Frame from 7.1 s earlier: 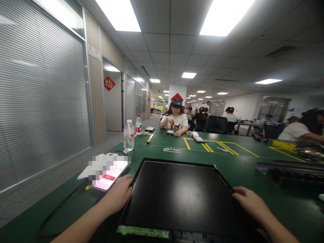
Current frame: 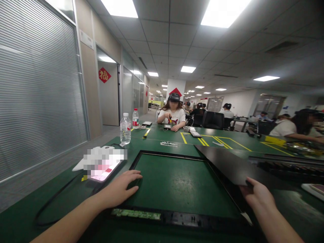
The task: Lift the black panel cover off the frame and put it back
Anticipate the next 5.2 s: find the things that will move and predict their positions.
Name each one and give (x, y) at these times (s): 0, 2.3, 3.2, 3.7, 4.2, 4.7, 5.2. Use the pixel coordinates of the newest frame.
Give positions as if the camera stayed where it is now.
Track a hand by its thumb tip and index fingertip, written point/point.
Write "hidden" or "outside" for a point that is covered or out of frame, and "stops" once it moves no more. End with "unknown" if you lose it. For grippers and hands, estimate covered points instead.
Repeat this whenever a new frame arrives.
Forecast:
black flat panel cover: (234, 165) (170, 171) (174, 176) stops
left hand: (137, 187)/(144, 178) (126, 160)/(129, 157) (136, 169)/(140, 161) (138, 170)/(142, 164) (138, 170)/(141, 164) (139, 167)/(137, 161) (138, 171)/(139, 159)

